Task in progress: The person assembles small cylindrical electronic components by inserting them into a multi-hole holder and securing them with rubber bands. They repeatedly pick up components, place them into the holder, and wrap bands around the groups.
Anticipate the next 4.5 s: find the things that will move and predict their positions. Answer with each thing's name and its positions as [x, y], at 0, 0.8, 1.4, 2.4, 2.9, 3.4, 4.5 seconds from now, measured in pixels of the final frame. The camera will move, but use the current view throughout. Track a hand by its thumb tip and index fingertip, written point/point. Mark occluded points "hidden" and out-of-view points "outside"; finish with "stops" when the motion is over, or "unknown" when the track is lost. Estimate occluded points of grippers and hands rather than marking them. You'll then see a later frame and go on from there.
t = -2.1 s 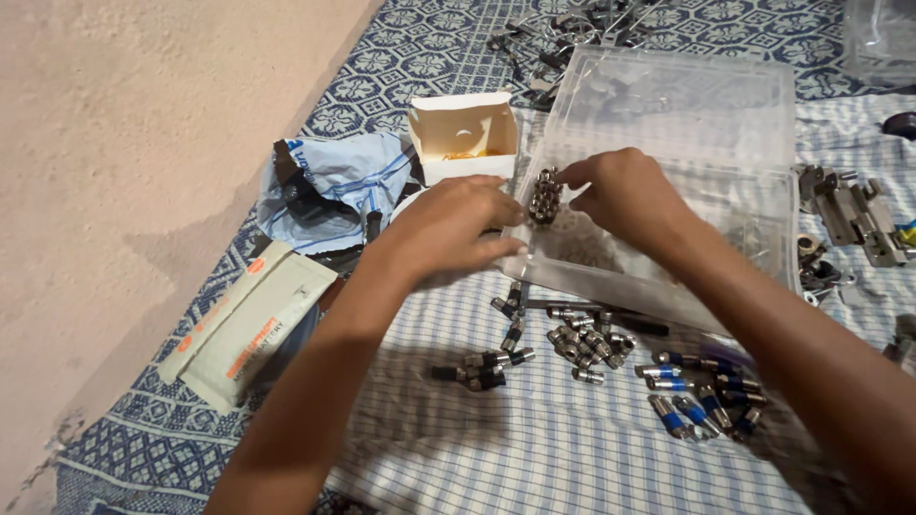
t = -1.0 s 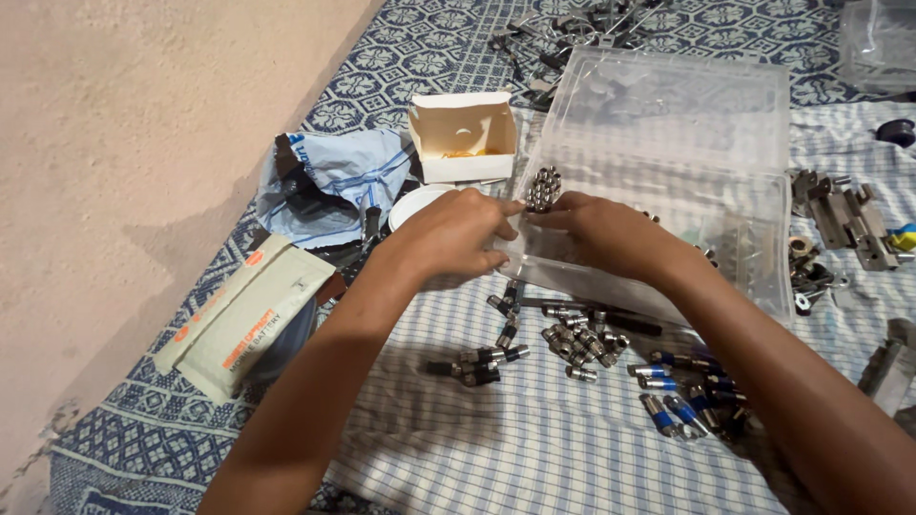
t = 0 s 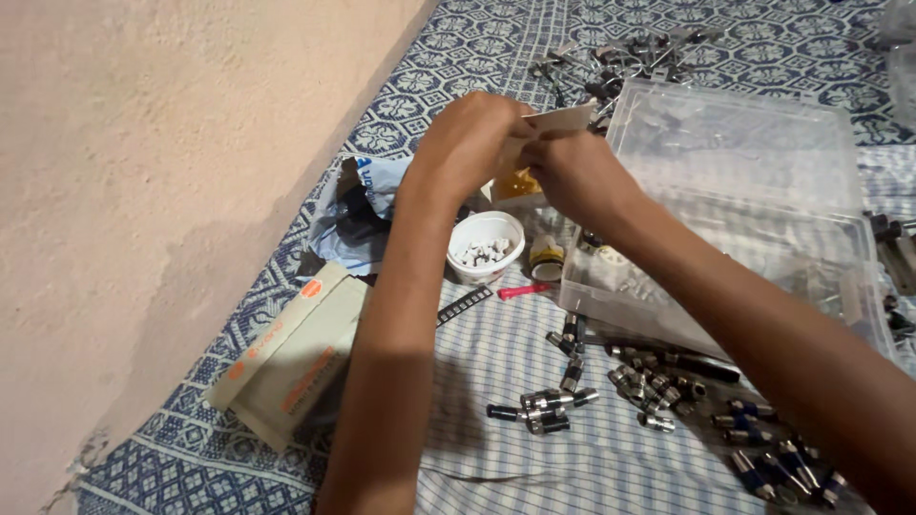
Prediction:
small white cardboard box: [527, 169] [519, 178] [526, 173] [547, 171] [523, 157] stops
yellow rubber band: hidden hidden hidden [610, 163] [686, 177] [746, 160] [712, 193]
left hand: [517, 147]/[534, 127] [504, 161]/[534, 146] [508, 153]/[535, 129] [525, 175]/[555, 163] [676, 193]/[667, 182] [685, 192]/[675, 185] [696, 187]/[739, 161]
right hand: [537, 164]/[523, 166] [524, 189]/[517, 180] [531, 173]/[525, 167] [638, 175]/[632, 171] [718, 189]/[707, 193] [871, 68]/[849, 154] [734, 200]/[694, 200]

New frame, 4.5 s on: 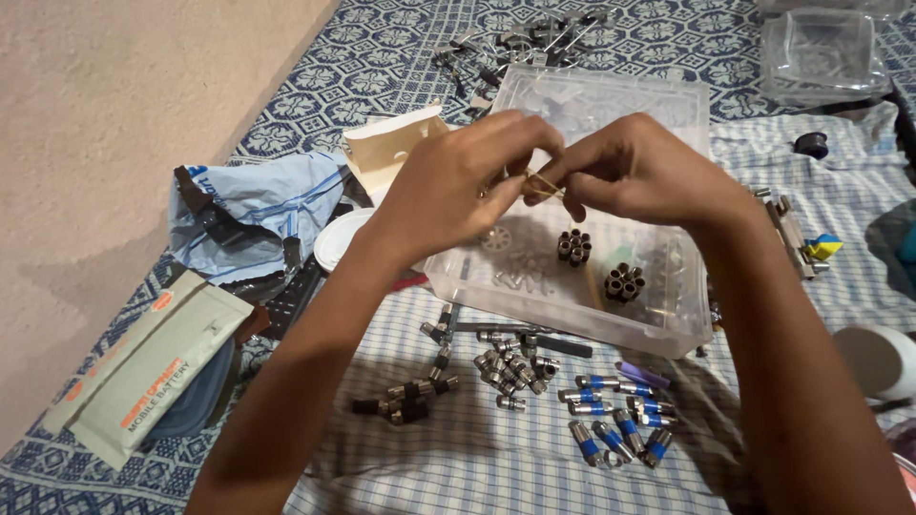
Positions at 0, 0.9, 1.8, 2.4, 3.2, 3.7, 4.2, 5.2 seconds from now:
bundle of metal connectors: [574, 248] [574, 248] [570, 246] [564, 244] [559, 249] [555, 247] [560, 253] [550, 250]
yellow rubber band: [545, 185] [568, 215] [563, 247] [559, 246] hidden hidden hidden hidden
left hand: [525, 180]/[551, 154] [513, 214]/[552, 217] [542, 258]/[542, 244] [541, 257]/[543, 242] [536, 257]/[546, 251] [531, 260]/[541, 247] [540, 263]/[568, 244] [537, 267]/[534, 225]
right hand: [573, 189]/[539, 191] [585, 246]/[578, 203] [586, 268]/[584, 229] [578, 261]/[565, 231] [569, 267]/[572, 239] [563, 269]/[561, 238] [571, 274]/[559, 243] [564, 231]/[554, 234]

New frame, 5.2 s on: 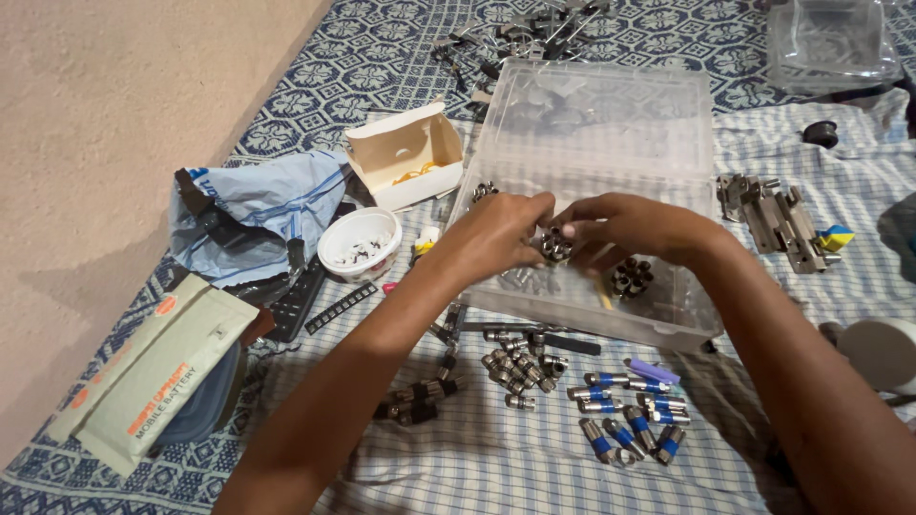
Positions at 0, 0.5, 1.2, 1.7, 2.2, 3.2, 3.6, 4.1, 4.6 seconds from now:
small white cardboard box: [405, 157] [405, 157] [405, 157] [405, 157] [405, 157] [381, 175] [374, 176] [384, 177] [398, 172]
bundle of metal connectors: [555, 246] [553, 246] [551, 244] [514, 249] [475, 247] stops
yellow rubber band: hidden hidden hidden hidden hidden hidden hidden [425, 177] [461, 172]
left hand: [542, 263]/[538, 221] [539, 265]/[540, 246] [514, 247]/[518, 237] [455, 172]/[455, 161] [446, 194]/[443, 179] [377, 135]/[403, 121] [377, 137]/[410, 127] [374, 141]/[407, 135] [396, 144]/[414, 136]
right hand: [568, 227]/[559, 230] [563, 242]/[555, 241] [557, 227]/[550, 218] [531, 264]/[521, 237] [491, 263]/[502, 247] [420, 204]/[407, 179] [427, 206]/[425, 203] [434, 168]/[430, 161] [484, 170]/[481, 166]

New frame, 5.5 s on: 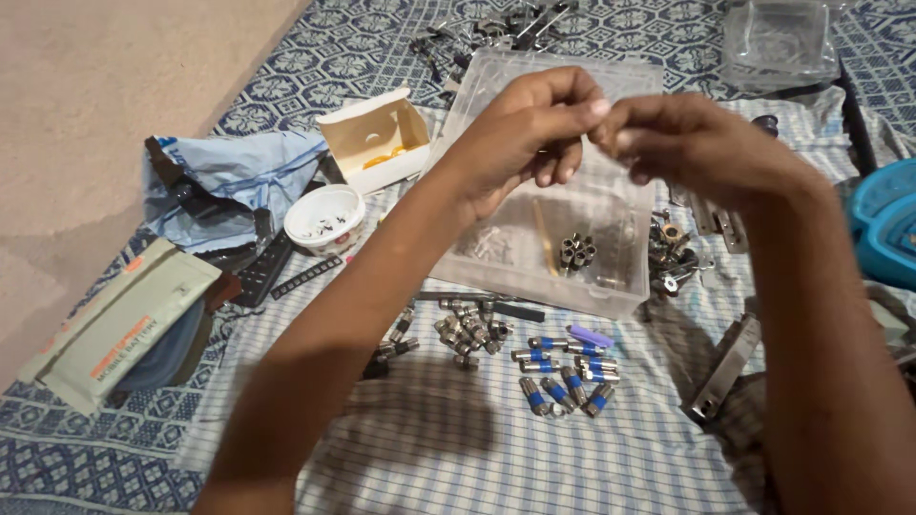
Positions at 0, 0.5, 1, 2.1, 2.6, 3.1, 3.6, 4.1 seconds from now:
bundle of metal connectors: [577, 252] [577, 252] [577, 252] [577, 252] [577, 252] [577, 252] [577, 252] [600, 242]
yellow rubber band: [603, 132] [603, 122] hidden [615, 173] [616, 179] [608, 210] [597, 241] [594, 244]
left hand: [596, 110]/[585, 123] [582, 164]/[566, 148] [556, 159]/[585, 135] [613, 188]/[622, 163] [596, 183]/[591, 180] [590, 206]/[593, 204] [567, 241]/[580, 236] [563, 240]/[571, 233]
right hand: [620, 137]/[605, 153] [753, 41]/[705, 117] [601, 126]/[592, 88] [618, 173]/[618, 187] [611, 181]/[614, 167] [627, 245]/[625, 194] [616, 280]/[606, 221] [618, 264]/[605, 222]

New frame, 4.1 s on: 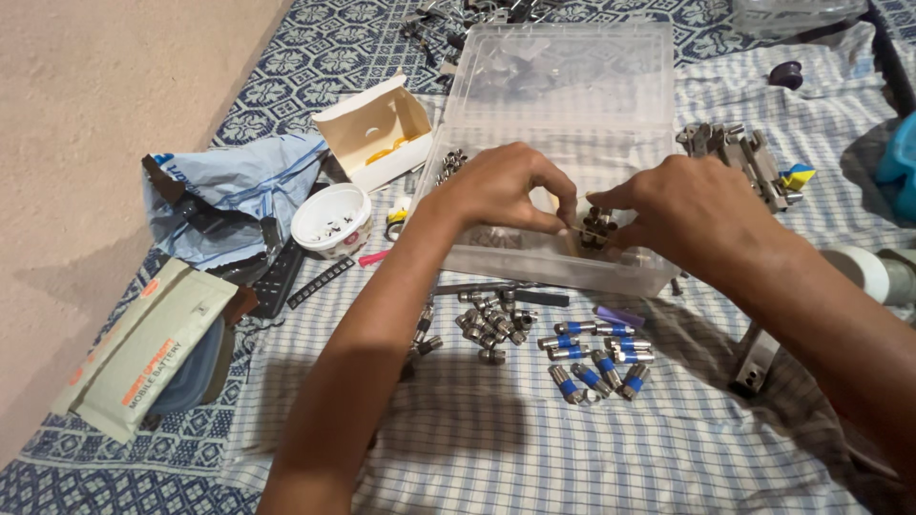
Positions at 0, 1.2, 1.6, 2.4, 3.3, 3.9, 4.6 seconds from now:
yellow rubber band: [590, 232] [665, 174] [670, 177] [663, 177] [646, 192] [598, 231] [594, 233]
left hand: [557, 231]/[565, 223] [620, 209]/[602, 185] [616, 187]/[617, 173] [637, 194]/[616, 196] [609, 209]/[637, 194] [560, 251]/[568, 222] [562, 265]/[573, 239]
right hand: [616, 250]/[599, 208] [681, 181]/[668, 159] [678, 184]/[670, 162] [677, 178]/[671, 163] [644, 213]/[639, 180] [629, 252]/[612, 196] [635, 247]/[615, 208]

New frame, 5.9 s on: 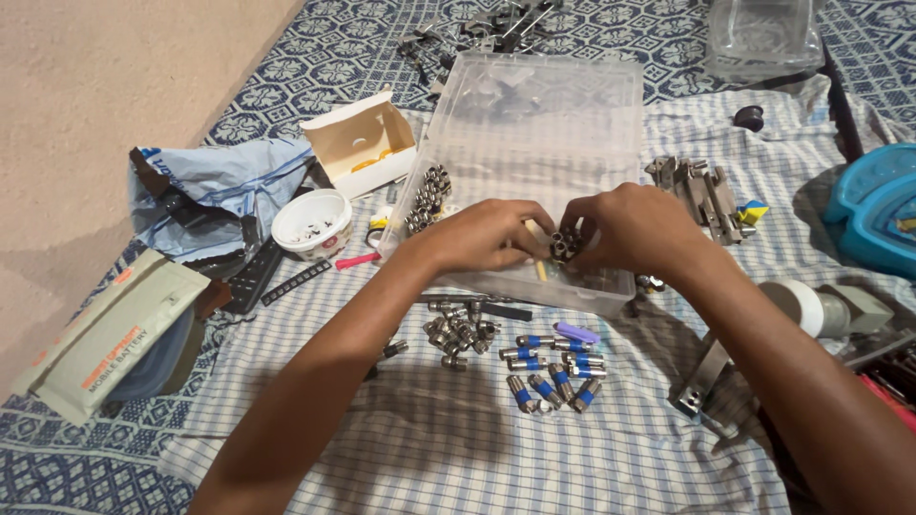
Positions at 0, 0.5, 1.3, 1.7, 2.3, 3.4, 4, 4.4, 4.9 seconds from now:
bundle of metal connectors: [564, 246] [563, 242] [510, 157] [455, 122] [460, 123] [423, 248] [417, 249] [409, 247] [409, 250]
left hand: [523, 259]/[545, 259] [509, 234]/[524, 229] [483, 176]/[487, 142] [447, 143]/[443, 102] [470, 144]/[467, 101] [390, 178]/[395, 156] [395, 188]/[399, 168] [395, 192]/[402, 172] [394, 207]/[409, 185]
right hand: [577, 271]/[575, 237] [580, 253]/[561, 210] [522, 140]/[502, 148] [467, 102]/[447, 108] [488, 102]/[464, 111] [436, 264]/[404, 245] [447, 258]/[444, 255] [437, 254]/[426, 252] [425, 257]/[391, 251]

